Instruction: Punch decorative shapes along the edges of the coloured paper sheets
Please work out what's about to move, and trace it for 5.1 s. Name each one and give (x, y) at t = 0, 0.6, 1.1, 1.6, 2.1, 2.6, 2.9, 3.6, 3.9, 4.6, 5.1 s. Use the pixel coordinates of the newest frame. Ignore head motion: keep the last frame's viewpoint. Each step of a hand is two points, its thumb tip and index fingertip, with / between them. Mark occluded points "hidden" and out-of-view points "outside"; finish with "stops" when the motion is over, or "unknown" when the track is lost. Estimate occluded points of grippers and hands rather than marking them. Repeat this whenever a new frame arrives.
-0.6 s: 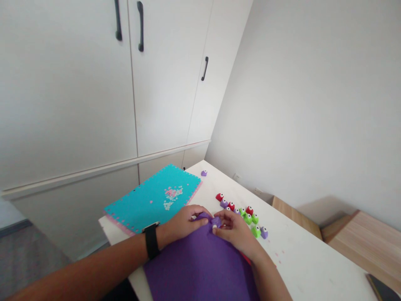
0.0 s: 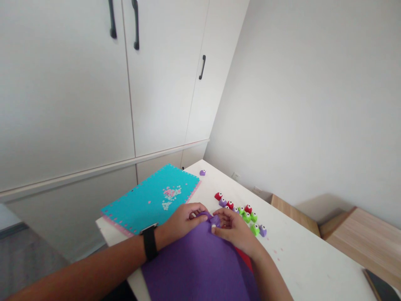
purple paper sheet: (198, 263) (198, 263) (197, 263) (197, 263) (200, 265) (206, 271) (206, 269) (205, 265) (203, 264) (203, 257) (208, 264)
small purple craft punch: (215, 222) (214, 221) (214, 219) (214, 218) (248, 204) (273, 217) (272, 221) hidden hidden hidden hidden
bunch of red, green and purple craft punches: (242, 213) (242, 213) (242, 213) (242, 213) (242, 213) (242, 213) (242, 213) (242, 213) (242, 213) (252, 215) (266, 226)
right hand: (211, 232)/(213, 218) (212, 229)/(211, 222) (211, 223)/(210, 222) (212, 222)/(212, 211) (241, 205)/(242, 201) (267, 220)/(271, 217) (266, 224)/(271, 223) (260, 209)/(260, 213) (233, 213)/(238, 202) (223, 201)/(225, 194) (246, 217)/(249, 209)

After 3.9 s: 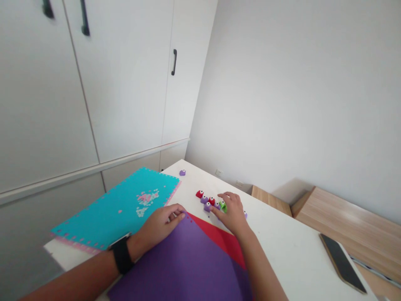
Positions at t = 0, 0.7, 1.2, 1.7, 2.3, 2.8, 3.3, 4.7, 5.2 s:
purple paper sheet: (184, 264) (183, 257) (189, 263) (191, 267) (190, 264) (192, 270) (190, 269) (174, 271) (174, 273)
bunch of red, green and purple craft punches: (217, 205) (230, 208) (242, 214) (278, 231) (297, 241) (299, 249) stops
small purple craft punch: hidden hidden hidden hidden hidden hidden (260, 216) (204, 229) (203, 227)
left hand: (185, 214)/(186, 217) (187, 216)/(188, 221) (188, 219)/(189, 223) (189, 219)/(190, 220) (188, 215)/(189, 215) (190, 221)/(191, 218) (188, 220)/(190, 220) (189, 227)/(189, 229) (188, 226)/(187, 231)
right hand: (213, 208)/(218, 197) (204, 199)/(206, 191) (227, 210)/(229, 202) (264, 226)/(264, 216) (284, 234)/(286, 223) (284, 235)/(291, 238) (260, 215)/(257, 211) (203, 237)/(199, 221) (202, 234)/(198, 220)

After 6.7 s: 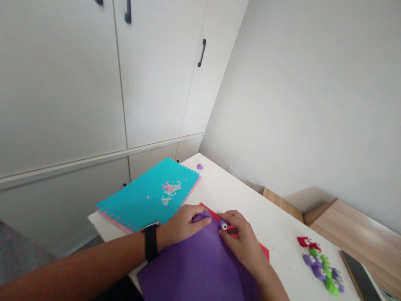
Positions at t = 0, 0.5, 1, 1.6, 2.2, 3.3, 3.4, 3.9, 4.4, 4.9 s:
purple paper sheet: (198, 267) (199, 266) (201, 264) (201, 261) (199, 261) (204, 265) (204, 265) (206, 268) (212, 261) (211, 262)
small purple craft punch: (223, 225) (224, 227) (231, 230) (228, 229) (225, 228) (255, 217) (264, 218) (270, 223) (271, 222) (267, 221)
right hand: (223, 231)/(216, 214) (220, 229)/(217, 219) (218, 242)/(220, 225) (218, 238)/(218, 228) (216, 234)/(216, 229) (245, 214)/(248, 210) (253, 213)/(256, 212) (266, 216)/(268, 218) unknown

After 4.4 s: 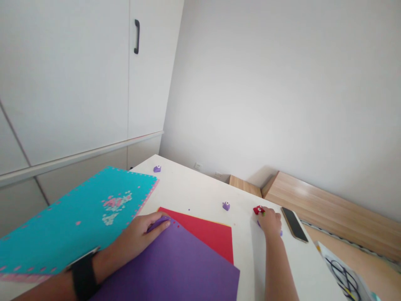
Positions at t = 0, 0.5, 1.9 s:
small purple craft punch: (226, 206) (223, 205) (176, 188)

